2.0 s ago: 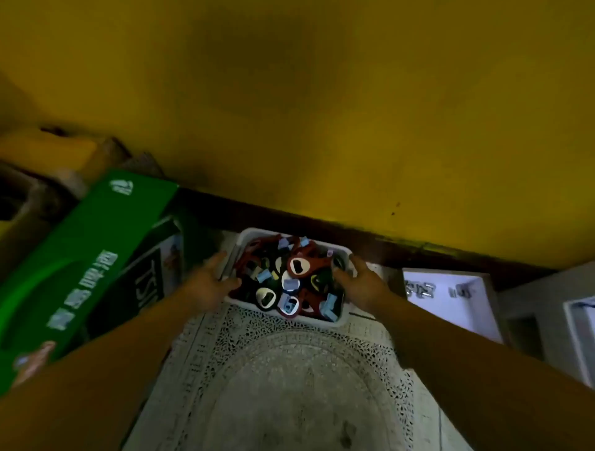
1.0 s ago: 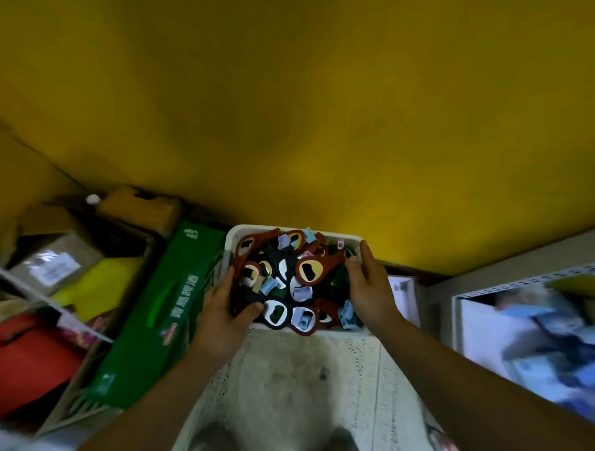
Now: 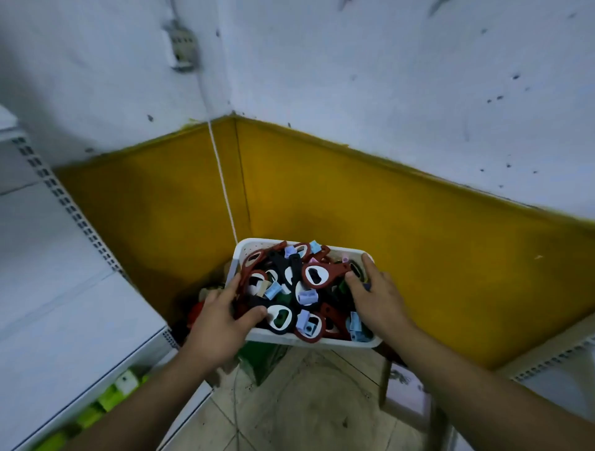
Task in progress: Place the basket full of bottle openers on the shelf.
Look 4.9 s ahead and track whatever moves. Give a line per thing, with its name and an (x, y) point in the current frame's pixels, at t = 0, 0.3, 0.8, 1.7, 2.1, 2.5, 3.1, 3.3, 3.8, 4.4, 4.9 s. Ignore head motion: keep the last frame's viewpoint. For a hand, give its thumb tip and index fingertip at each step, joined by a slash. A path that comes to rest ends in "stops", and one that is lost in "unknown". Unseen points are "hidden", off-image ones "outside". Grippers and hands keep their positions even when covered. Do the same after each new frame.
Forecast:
white plastic basket of bottle openers: (305, 293) (159, 345) outside hidden hidden hidden hidden hidden hidden hidden hidden
red bottle opener: (324, 273) (175, 312) outside hidden hidden hidden hidden hidden hidden hidden hidden
small purple pencil sharpener: (308, 297) (149, 353) outside hidden hidden hidden hidden hidden hidden hidden hidden
left hand: (263, 302)/(245, 264) (74, 393)/(71, 339) outside unknown
right hand: (348, 269)/(365, 248) (208, 293)/(231, 261) outside unknown

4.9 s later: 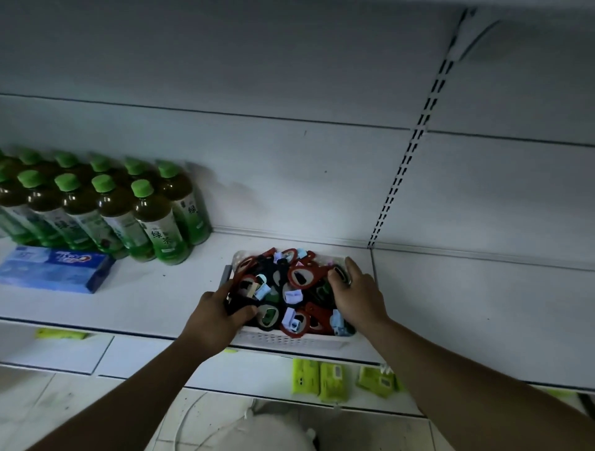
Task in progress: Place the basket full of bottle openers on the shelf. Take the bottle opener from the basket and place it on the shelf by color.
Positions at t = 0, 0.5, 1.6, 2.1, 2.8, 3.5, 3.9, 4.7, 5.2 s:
red bottle opener: (308, 275) (305, 275) (302, 268) (304, 270) (306, 265) (304, 264) (309, 262) (363, 234) hidden
black bottle opener: hidden hidden hidden hidden (284, 275) (287, 273) (283, 272) (296, 248) hidden
small purple pencil sharpener: (294, 297) (295, 283) (295, 283) (295, 283) (290, 272) (297, 267) (290, 268) (399, 267) hidden
left hand: (256, 307)/(244, 281) (295, 331)/(278, 265) (285, 284)/(270, 277) (290, 286)/(282, 263) (279, 275)/(272, 264) (308, 279)/(289, 259) (290, 268)/(278, 255) (313, 242)/(292, 237) unknown
right hand: (330, 269)/(346, 255) (296, 293)/(310, 247) (305, 275)/(302, 259) (306, 276)/(301, 262) (308, 273)/(302, 256) (305, 270)/(300, 252) (312, 265)/(306, 249) (367, 240)/(344, 216) unknown

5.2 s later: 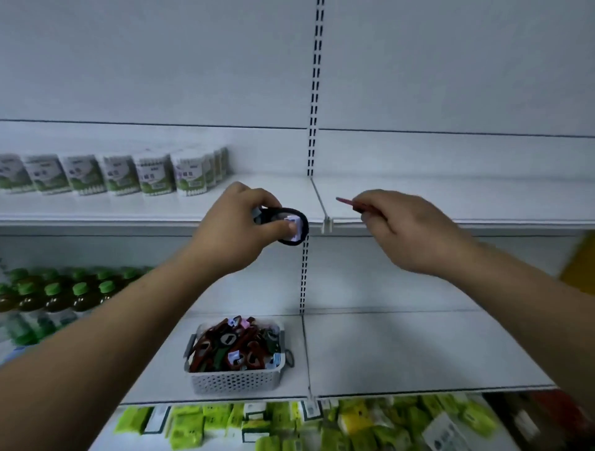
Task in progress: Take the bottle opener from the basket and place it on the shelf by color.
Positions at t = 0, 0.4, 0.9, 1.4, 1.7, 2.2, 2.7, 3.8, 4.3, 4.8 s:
red bottle opener: (351, 204) (394, 176) (399, 177) (410, 175) (413, 174) (398, 177) (402, 175) (402, 175) (402, 175) (396, 182)
black bottle opener: hidden hidden (385, 192) (391, 191) (409, 196) (409, 196) (426, 195) (432, 167) stops
black bottle opener: (284, 224) (356, 192) (366, 198) (372, 201) (381, 195) (383, 200) hidden (375, 200) (398, 200) (422, 202)
small purple pencil sharpener: (294, 224) (371, 191) (381, 192) (390, 193) (404, 187) (401, 189) hidden (405, 189) (425, 186) hidden
left hand: (295, 221)/(283, 208) (370, 189)/(354, 187) (371, 187)/(361, 195) (368, 194)/(369, 194) (409, 192)/(383, 178) (398, 201)/(390, 196) (411, 189)/(410, 179) (364, 194)/(365, 183) (369, 192)/(370, 194) (387, 184)/(396, 182)
right hand: (364, 210)/(352, 208) (396, 181)/(384, 181) (389, 183)/(389, 191) (395, 186)/(405, 192) (405, 184)/(399, 180) (391, 180)/(394, 182) (432, 187)/(416, 190) (389, 198)/(383, 195) (413, 190)/(400, 188) (427, 194)/(421, 200)

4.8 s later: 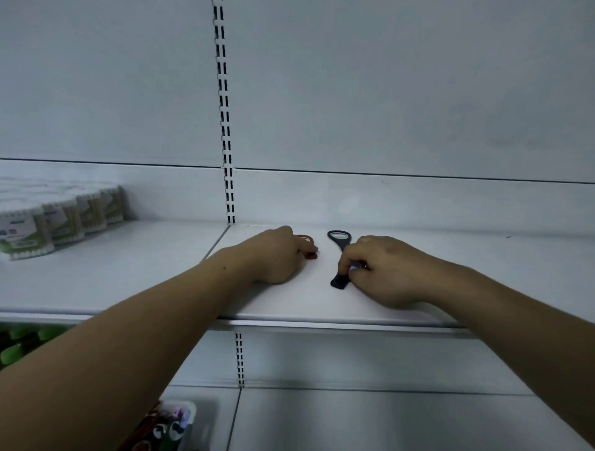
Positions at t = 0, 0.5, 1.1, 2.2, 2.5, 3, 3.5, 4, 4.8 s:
red bottle opener: (307, 246) (291, 242) (280, 240) (272, 240) stops
black bottle opener: (340, 239) (331, 238) (306, 236) stops
black bottle opener: (345, 275) (362, 275) (345, 254) hidden hidden (325, 234) stops
black bottle opener: (200, 270) (200, 270) (200, 270) (200, 270) (200, 270) (200, 270) (227, 261) (228, 272) (241, 300)
small purple pencil sharpener: hidden hidden hidden hidden (319, 235) hidden hidden hidden (305, 265)
small light blue pencil sharpener: hidden hidden hidden hidden hidden hidden (220, 258) (220, 240) (220, 251)
left hand: (301, 247)/(320, 242) (280, 242)/(302, 238) (267, 244)/(291, 237) (258, 245)/(282, 238) (260, 238)/(277, 224) (251, 251)/(250, 231) (221, 259)/(225, 263) (225, 239)/(222, 247) (224, 254)/(233, 250)
right hand: (347, 267)/(338, 276) (338, 245)/(327, 247) (341, 241)/(331, 243) (318, 232)/(307, 232) (314, 237)/(303, 230) (261, 264)/(257, 241) (257, 262)/(250, 248) (233, 275)/(229, 256) (241, 313)/(236, 297)

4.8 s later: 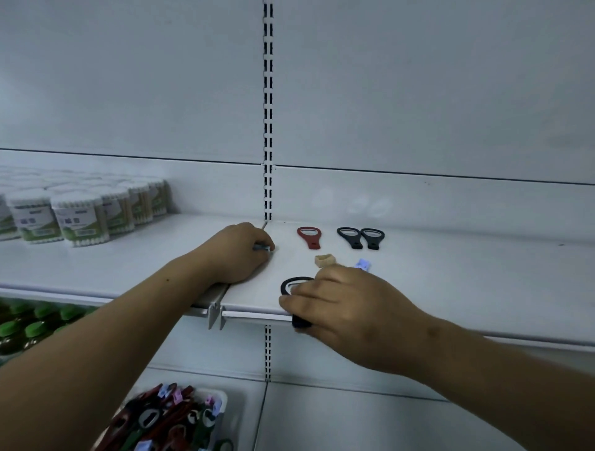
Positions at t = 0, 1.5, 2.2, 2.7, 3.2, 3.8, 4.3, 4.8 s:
black bottle opener: (297, 298) (386, 233) stops
small purple pencil sharpener: (363, 265) (363, 265) (363, 265) (367, 269) (375, 275) (363, 273) (405, 263) (438, 256)
small beige pencil sharpener: (325, 260) (332, 267) (332, 270) (331, 270) (350, 274) (350, 275) hidden hidden
small light blue pencil sharpener: (262, 247) (300, 255) (301, 264) (316, 267) (335, 268) (336, 273) (395, 273) (413, 263)
left hand: (267, 250)/(273, 247) (295, 247)/(300, 245) (306, 264)/(302, 257) (326, 271)/(321, 250) (347, 271)/(348, 261) (317, 270)/(323, 244) (299, 265)/(306, 251) (317, 265)/(315, 252)
right hand: (294, 310)/(286, 294) (328, 264)/(324, 264) (327, 269)/(311, 251) (359, 271)/(354, 263) (381, 276)/(379, 279) (347, 279)/(342, 255) (391, 275)/(380, 264) (414, 239)/(411, 215)

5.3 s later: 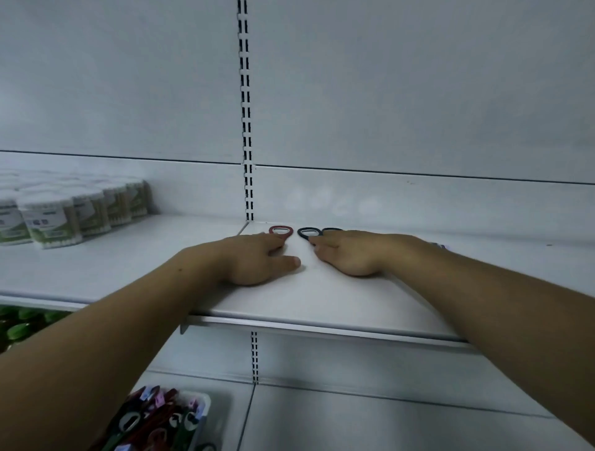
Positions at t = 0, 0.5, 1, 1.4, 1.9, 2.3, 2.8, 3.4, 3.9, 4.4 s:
red bottle opener: (281, 233) (263, 230) (262, 231) (258, 232) (254, 233) (254, 233) hidden hidden hidden hidden
black bottle opener: (310, 233) (292, 230) (292, 230) (292, 230) (292, 230) (292, 230) hidden hidden hidden hidden
black bottle opener: (332, 231) (307, 236) (305, 233) (259, 253) (148, 302) hidden hidden hidden hidden hidden
small light blue pencil sharpener: (406, 254) (422, 246) (422, 246) (422, 246) hidden hidden hidden hidden hidden hidden
left hand: (300, 258)/(286, 238) (284, 255)/(268, 231) (277, 252)/(272, 224) (178, 302)/(173, 258) outside outside (130, 449)/(133, 385) outside/(133, 405) outside/(134, 399) outside/(139, 407)
right hand: (313, 244)/(308, 240) (297, 244)/(299, 231) (291, 241)/(296, 235) (209, 239)/(223, 216) outside (90, 444)/(123, 401) (126, 428)/(130, 394) (138, 435)/(142, 397) (140, 437)/(138, 400) (145, 432)/(146, 409)

